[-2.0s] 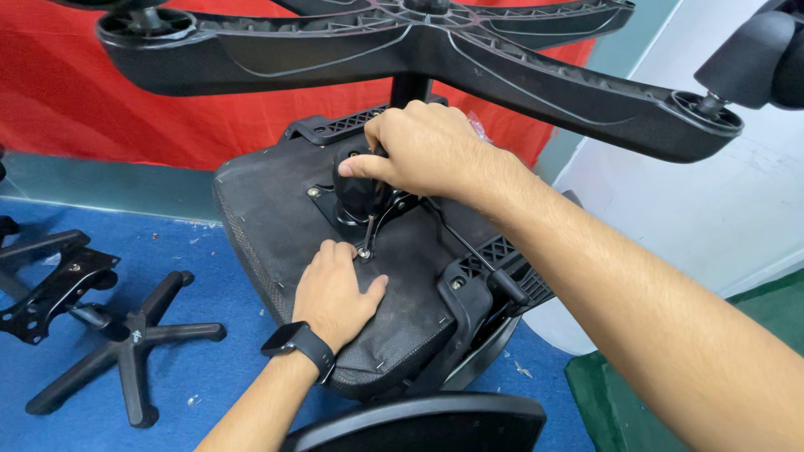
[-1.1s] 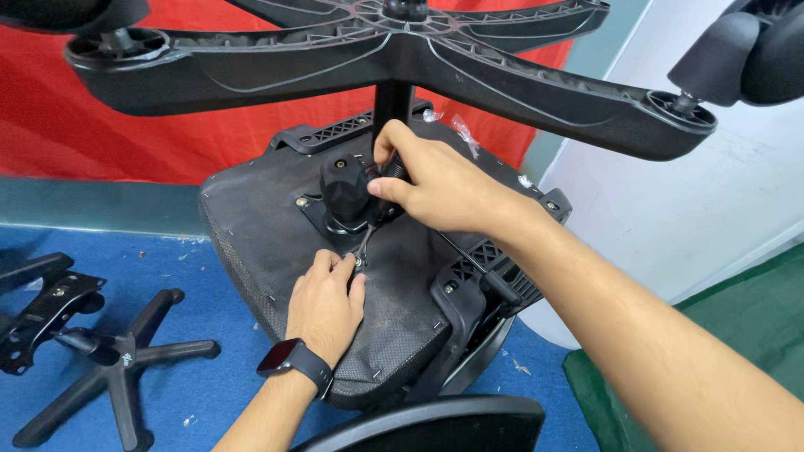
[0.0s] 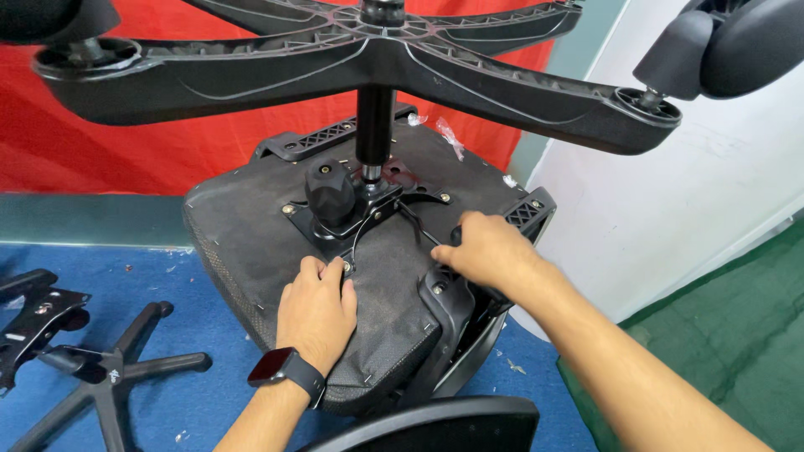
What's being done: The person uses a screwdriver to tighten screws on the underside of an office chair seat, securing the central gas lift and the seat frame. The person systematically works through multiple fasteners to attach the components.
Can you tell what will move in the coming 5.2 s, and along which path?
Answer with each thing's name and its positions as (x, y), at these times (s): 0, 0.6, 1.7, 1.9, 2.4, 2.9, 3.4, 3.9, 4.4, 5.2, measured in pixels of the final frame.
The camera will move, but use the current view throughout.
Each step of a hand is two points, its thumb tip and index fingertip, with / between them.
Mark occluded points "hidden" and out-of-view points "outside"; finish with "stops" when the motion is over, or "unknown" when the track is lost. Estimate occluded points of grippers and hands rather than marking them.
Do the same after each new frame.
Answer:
black-handled screwdriver: (457, 236) (544, 327) (458, 293) (462, 286) (485, 289) (507, 291) (529, 293) (366, 200) (338, 211) (330, 208)
black office chair: (364, 207) (374, 204) (374, 197) (373, 193) (362, 197) (367, 224) (383, 192) (360, 203) stops
left hand: (352, 283)/(341, 263) (347, 237)/(313, 193) (351, 230)/(317, 193) (353, 231)/(321, 197) (357, 246)/(319, 208) (390, 267)/(328, 227) (330, 269)/(324, 247) (329, 274)/(331, 253) stops
right hand: (433, 255)/(465, 230) (426, 319)/(450, 272) (445, 293)/(456, 275) (451, 290)/(463, 272) (462, 277)/(469, 259) (481, 256)/(486, 239) (481, 221)/(492, 193) (321, 211)/(343, 188) (315, 204)/(333, 186) (320, 196)/(324, 161)

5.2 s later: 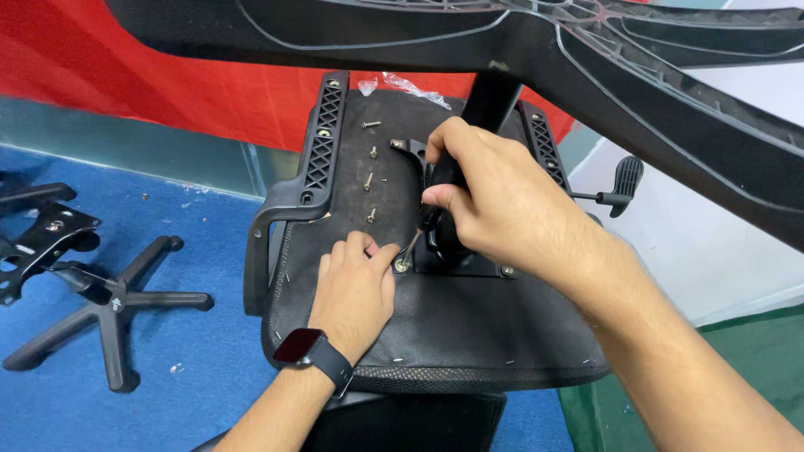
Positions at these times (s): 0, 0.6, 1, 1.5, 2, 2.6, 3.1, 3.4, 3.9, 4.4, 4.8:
black-handled screwdriver: (432, 211) (428, 205) (430, 202) (432, 202) (443, 203) (445, 204) (448, 205) stops
right hand: (424, 195)/(436, 154) (421, 173)/(452, 140) (427, 180)/(449, 147) (427, 175)/(465, 144) (444, 174)/(479, 149) (449, 174)/(486, 155) (457, 177)/(494, 156) (458, 177)/(495, 157) (458, 175)/(495, 153) (458, 176)/(496, 152) (449, 175)/(504, 171)

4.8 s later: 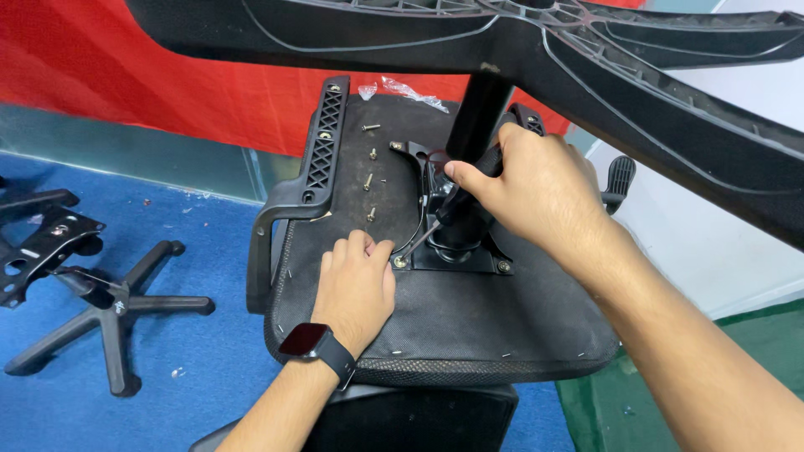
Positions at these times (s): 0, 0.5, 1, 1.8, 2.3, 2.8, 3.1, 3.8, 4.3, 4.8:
black-handled screwdriver: (452, 205) (462, 213) (454, 210) (431, 214) (415, 204) (424, 203) (426, 203) (433, 203) stops
right hand: (449, 172)/(501, 168) (486, 180)/(510, 156) (468, 179)/(495, 170) (437, 184)/(452, 169) (411, 168)/(429, 158) (419, 158)/(440, 154) (425, 157)/(445, 153) (434, 158)/(455, 155) stops

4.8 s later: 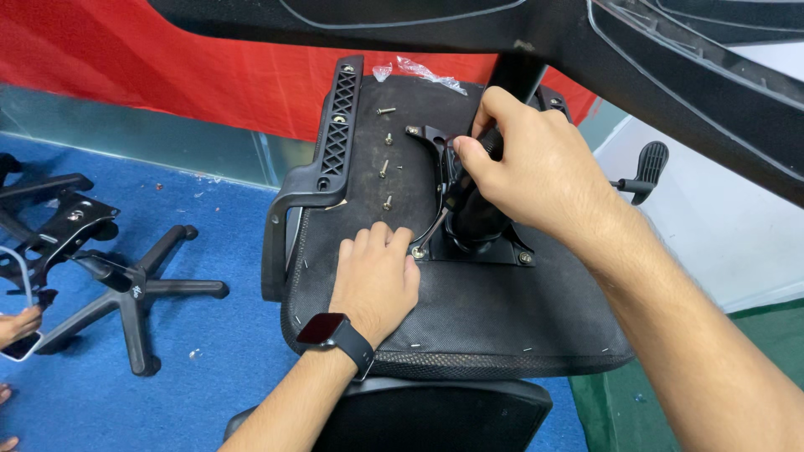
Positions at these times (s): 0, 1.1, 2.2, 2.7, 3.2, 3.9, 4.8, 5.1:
black-handled screwdriver: (459, 191) (459, 190) (407, 196) (449, 193) (452, 190) (520, 205) (630, 254) (649, 252)
black office chair: (455, 185) (455, 185) (455, 185) (455, 185) (455, 185) (455, 185) (455, 185) (484, 184)
left hand: (411, 262)/(409, 241) (412, 261)/(408, 240) (408, 258)/(407, 235) (411, 259)/(408, 238) (409, 258)/(407, 237) (410, 256)/(406, 236) (410, 252)/(409, 233) (397, 247)/(405, 231)
right hand: (461, 144)/(482, 141) (457, 140)/(485, 129) (386, 147)/(419, 124) (436, 148)/(463, 136) (452, 157)/(464, 134) (544, 195)/(566, 197) (645, 282)/(677, 251) (673, 241)/(703, 220)

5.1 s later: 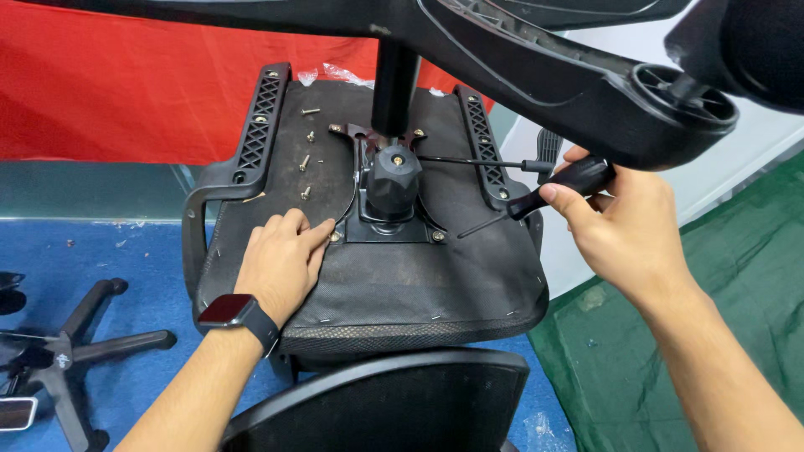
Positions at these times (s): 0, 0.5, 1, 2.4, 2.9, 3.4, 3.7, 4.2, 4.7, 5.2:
black-handled screwdriver: (534, 201) (462, 198) (429, 205) (399, 188) (406, 185) (400, 184) (387, 187) (433, 184) (456, 255) (462, 263)
black office chair: (387, 167) (370, 169) (365, 180) (368, 190) (369, 183) (370, 183) (362, 182) (363, 171) (364, 166) (369, 169)
left hand: (325, 243)/(331, 227) (308, 240)/(309, 223) (283, 226)/(293, 214) (382, 261)/(370, 239) (391, 248)/(384, 243) (384, 247)/(382, 245) (379, 244)/(379, 244) (379, 246)/(379, 240) stops
right hand: (549, 186)/(569, 164) (471, 184)/(488, 169) (426, 195)/(441, 157) (389, 159)/(400, 143) (407, 158)/(406, 132) (381, 148)/(418, 136) (375, 159)/(372, 123) (432, 159)/(447, 151) (489, 267)/(512, 260) (492, 282)/(498, 264)

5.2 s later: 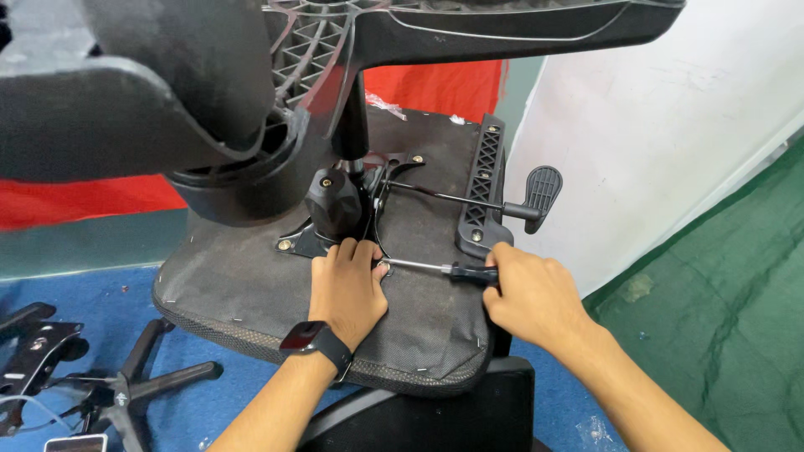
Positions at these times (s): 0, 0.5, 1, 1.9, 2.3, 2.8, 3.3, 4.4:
black-handled screwdriver: (462, 271) (494, 238) (511, 200) (481, 228) (482, 222) (492, 198) (517, 198) (433, 291)
black office chair: (352, 195) (343, 192) (357, 186) (387, 181) (387, 184) (394, 178) (395, 176) (359, 203)
left hand: (384, 267)/(377, 258) (381, 261)/(376, 257) (418, 254)/(411, 244) (454, 280)/(436, 249) (273, 251)/(229, 227) (290, 274)/(241, 256) (312, 282)/(255, 276) (348, 330)/(293, 292)
right hand: (494, 286)/(499, 267) (496, 260)/(527, 264) (514, 223)/(536, 225) (468, 256)/(501, 247) (471, 253)/(501, 245) (480, 223)/(515, 216) (502, 222)/(523, 235) (427, 314)/(458, 323)

